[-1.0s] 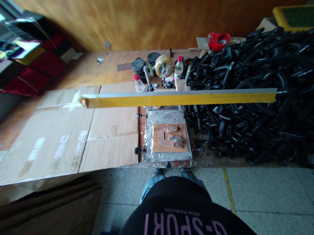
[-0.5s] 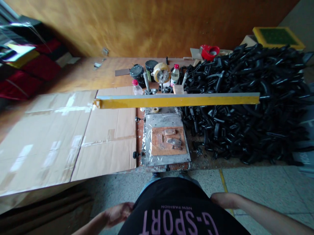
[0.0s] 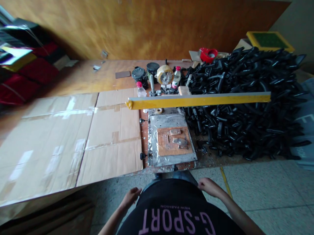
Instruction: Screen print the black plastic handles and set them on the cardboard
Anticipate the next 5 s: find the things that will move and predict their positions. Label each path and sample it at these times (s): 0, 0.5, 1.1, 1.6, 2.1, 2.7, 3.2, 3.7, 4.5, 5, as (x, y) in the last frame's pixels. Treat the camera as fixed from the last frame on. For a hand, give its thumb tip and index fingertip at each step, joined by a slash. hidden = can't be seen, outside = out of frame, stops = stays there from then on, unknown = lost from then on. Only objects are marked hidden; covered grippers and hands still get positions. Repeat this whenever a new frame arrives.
hinged screen printing frame: (189, 101) (189, 101) (189, 101) (189, 101) (189, 101) (190, 115) (177, 141) (175, 140) stops
black plastic handle: hidden hidden hidden (203, 122) (171, 138) (170, 136) hidden hidden hidden hidden
wooden squeegee: (184, 91) (184, 91) (184, 91) (184, 91) (184, 91) (184, 91) (184, 91) (183, 127) (178, 143) (177, 144)
left hand: (145, 188)/(139, 195) (153, 174)/(152, 180) (154, 179)/(151, 186) (143, 169)/(140, 173) (143, 141)/(142, 144) (139, 112)/(150, 116) (156, 148)/(151, 140) stops
right hand: (199, 188)/(202, 191) (183, 137)/(181, 138) (193, 114)/(189, 112) (202, 120)/(201, 118) (176, 138)/(170, 137) (173, 151)/(169, 143) (186, 116)/(186, 103) (180, 128)/(181, 128) (179, 148)/(179, 150) (177, 147)/(176, 149)

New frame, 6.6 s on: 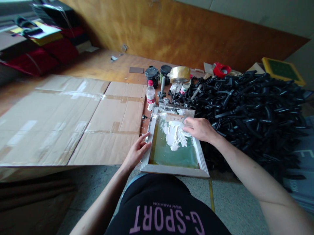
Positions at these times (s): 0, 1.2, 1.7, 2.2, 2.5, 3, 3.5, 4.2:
wooden squeegee: (188, 124) (194, 129) (197, 130) (198, 123) (196, 124) (190, 130) (189, 126) (199, 122)
right hand: (185, 128)/(186, 125) (197, 132)/(194, 134) (197, 133)/(197, 131) (196, 128)/(199, 127) (195, 130)/(197, 127) (193, 135)/(190, 135) (190, 132)/(189, 131) (198, 126)/(200, 126)

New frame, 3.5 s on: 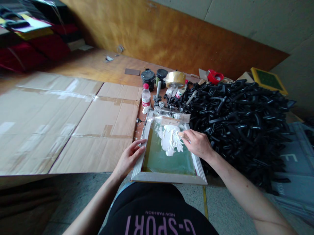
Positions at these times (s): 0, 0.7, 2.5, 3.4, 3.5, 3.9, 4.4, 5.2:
wooden squeegee: (184, 135) (194, 132) (175, 136) (164, 136) (163, 136) (162, 135) (164, 140) (162, 139)
second wooden squeegee: (183, 117) (183, 117) (183, 117) (184, 119) (183, 120) (188, 125) (181, 140) (177, 137)
left hand: (146, 147)/(146, 142) (145, 147)/(146, 142) (144, 153)/(143, 144) (160, 136)/(156, 137) (159, 135)/(155, 137) (157, 135)/(154, 137) (164, 144)/(161, 140) (163, 145)/(160, 142)
right hand: (185, 138)/(184, 138) (193, 133)/(194, 132) (176, 139)/(174, 134) (185, 122)/(187, 115) (185, 123)/(187, 118) (187, 128)/(190, 127) (182, 147)/(181, 141) (177, 145)/(177, 138)

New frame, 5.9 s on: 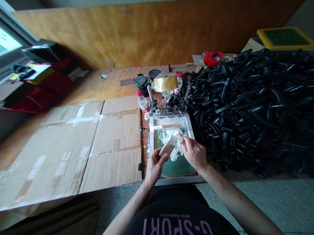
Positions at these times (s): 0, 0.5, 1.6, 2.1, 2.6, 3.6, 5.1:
wooden squeegee: (168, 148) (165, 147) (166, 142) (165, 145) (164, 144) (165, 143) (160, 142)
second wooden squeegee: (181, 140) (176, 143) (185, 142) (183, 141) (187, 133) (183, 142) (187, 134)
left hand: (167, 154)/(165, 150) (166, 153)/(164, 148) (157, 148)/(163, 143) (157, 152)/(163, 148) (155, 150)/(160, 147) (157, 149)/(162, 145) (157, 147)/(154, 142)
right hand: (184, 143)/(182, 139) (181, 146)/(178, 143) (194, 143)/(186, 142) (189, 141)/(183, 140) (190, 136)/(188, 133) (190, 141)/(184, 142) (187, 136)/(188, 133)

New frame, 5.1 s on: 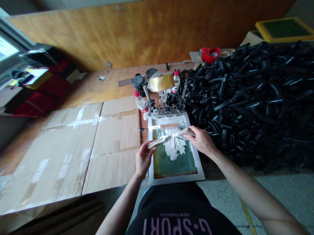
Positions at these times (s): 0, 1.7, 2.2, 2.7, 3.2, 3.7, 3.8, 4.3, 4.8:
wooden squeegee: (158, 142) hidden hidden (160, 145) (160, 148) (159, 146) (159, 147) (162, 145) (161, 152)
second wooden squeegee: (184, 133) (188, 131) (189, 128) (187, 122) (175, 116) stops
small dark strip: hidden hidden hidden hidden hidden hidden hidden (187, 119) (164, 154)
right hand: (185, 135)/(186, 132) (186, 135)/(188, 132) (189, 131)/(190, 128) (187, 125)/(188, 121) (176, 118)/(175, 114) (176, 118)/(176, 111) (177, 116)/(177, 110) (185, 120)/(184, 117) (172, 155)/(162, 148)

